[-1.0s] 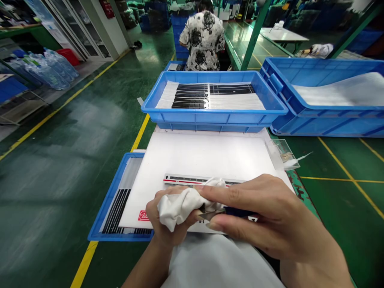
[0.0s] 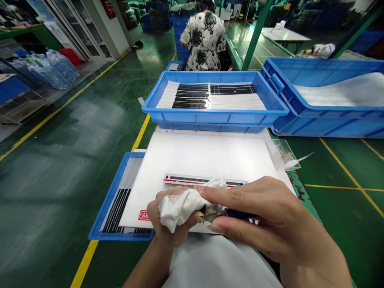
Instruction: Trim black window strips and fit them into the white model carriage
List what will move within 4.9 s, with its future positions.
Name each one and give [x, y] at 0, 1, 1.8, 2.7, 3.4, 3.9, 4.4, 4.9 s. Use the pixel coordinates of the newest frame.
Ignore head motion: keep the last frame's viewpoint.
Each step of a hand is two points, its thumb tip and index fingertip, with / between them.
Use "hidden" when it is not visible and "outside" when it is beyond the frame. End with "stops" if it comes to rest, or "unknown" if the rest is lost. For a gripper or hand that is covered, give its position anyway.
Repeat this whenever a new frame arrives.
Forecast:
blue-handled craft knife: [231, 213] [230, 217] [227, 219] [228, 217] [227, 218] [223, 214] stops
left hand: [201, 213]/[184, 201] [199, 217]/[190, 198] [199, 220]/[188, 208] [208, 216]/[195, 205] [197, 215]/[184, 199] [190, 214]/[188, 204] [198, 216]/[187, 198] [194, 219]/[188, 200]
right hand: [213, 226]/[196, 196] [210, 229]/[193, 200] [207, 235]/[191, 201] [210, 235]/[193, 200] [208, 231]/[189, 197] [203, 226]/[183, 197] [205, 228]/[182, 197] [206, 225]/[186, 195]

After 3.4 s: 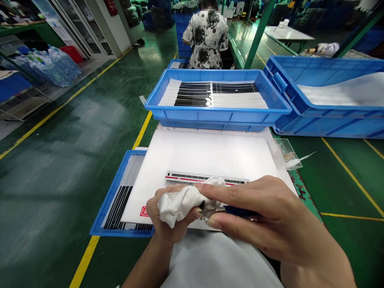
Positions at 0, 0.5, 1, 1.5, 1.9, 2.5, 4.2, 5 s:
left hand: [200, 210]/[186, 194] [193, 209]/[191, 199] [201, 210]/[190, 193] [197, 213]/[191, 195] [201, 211]/[192, 195] [198, 208]/[193, 200] [202, 219]/[195, 204] [207, 216]/[197, 201]
right hand: [211, 224]/[193, 191] [206, 219]/[187, 191] [208, 221]/[186, 190] [209, 219]/[189, 189] [208, 222]/[188, 190] [203, 225]/[183, 193] [208, 229]/[190, 201] [210, 230]/[191, 197]

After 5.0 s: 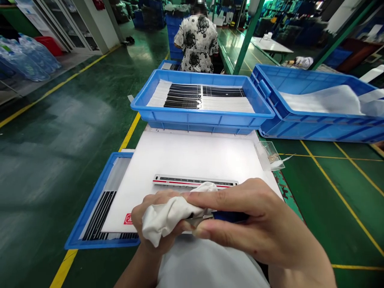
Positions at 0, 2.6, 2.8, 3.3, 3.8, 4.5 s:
white cloth: [168, 215] [177, 220] stops
model carriage with black window strip: [192, 215] [203, 215] [203, 215] [202, 217] stops
left hand: [194, 222]/[185, 206] [210, 220]/[197, 214] [212, 213]/[200, 217] [211, 214]/[194, 221] [209, 223]/[194, 223] [210, 211]/[187, 226]
right hand: [196, 238]/[177, 204] [206, 232]/[185, 202] [205, 229]/[185, 200] [204, 238]/[183, 205] stops

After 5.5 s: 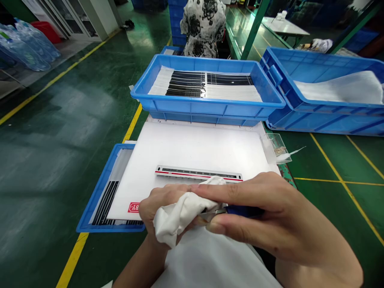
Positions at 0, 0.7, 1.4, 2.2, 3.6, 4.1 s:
left hand: [210, 212]/[191, 215] [216, 196]/[194, 218] [219, 205]/[201, 214] [211, 210]/[201, 207] unknown
right hand: [208, 228]/[185, 197] [205, 226]/[184, 197] [207, 226]/[186, 197] [204, 223]/[183, 194] [204, 226]/[180, 195] [205, 228]/[176, 205]

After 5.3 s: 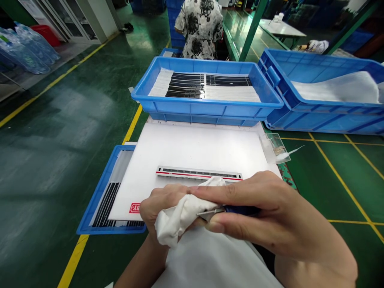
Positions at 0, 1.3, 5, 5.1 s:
blue-handled craft knife: [229, 210] [230, 207] [222, 215] [221, 215]
left hand: [226, 213]/[192, 219] [221, 218]/[194, 218] [201, 211]/[197, 224] [201, 211]/[197, 224]
right hand: [209, 230]/[183, 197] [207, 220]/[183, 194] [199, 224]/[179, 185] [199, 222]/[179, 184]

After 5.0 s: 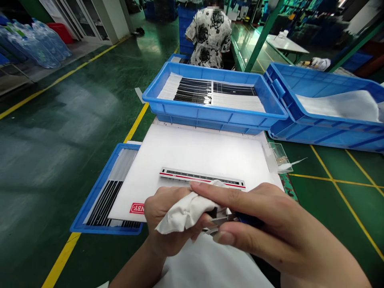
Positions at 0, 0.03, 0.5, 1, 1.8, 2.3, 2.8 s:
blue-handled craft knife: [238, 218] [237, 218] [233, 217] [232, 215] [234, 214] [232, 209] [231, 212]
model carriage with black window strip: [217, 215] [217, 215] [216, 215] [213, 212] [214, 211] stops
left hand: [212, 213]/[209, 226] [212, 213]/[209, 226] [209, 213]/[210, 226] [210, 207]/[194, 222] [215, 209]/[200, 220] [211, 205]/[200, 216] [210, 205]/[197, 218]
right hand: [214, 225]/[195, 186] [214, 223]/[196, 185] [208, 230]/[188, 189] [205, 233]/[185, 189] [208, 233]/[187, 191] [209, 224]/[187, 184] [208, 231]/[185, 187]

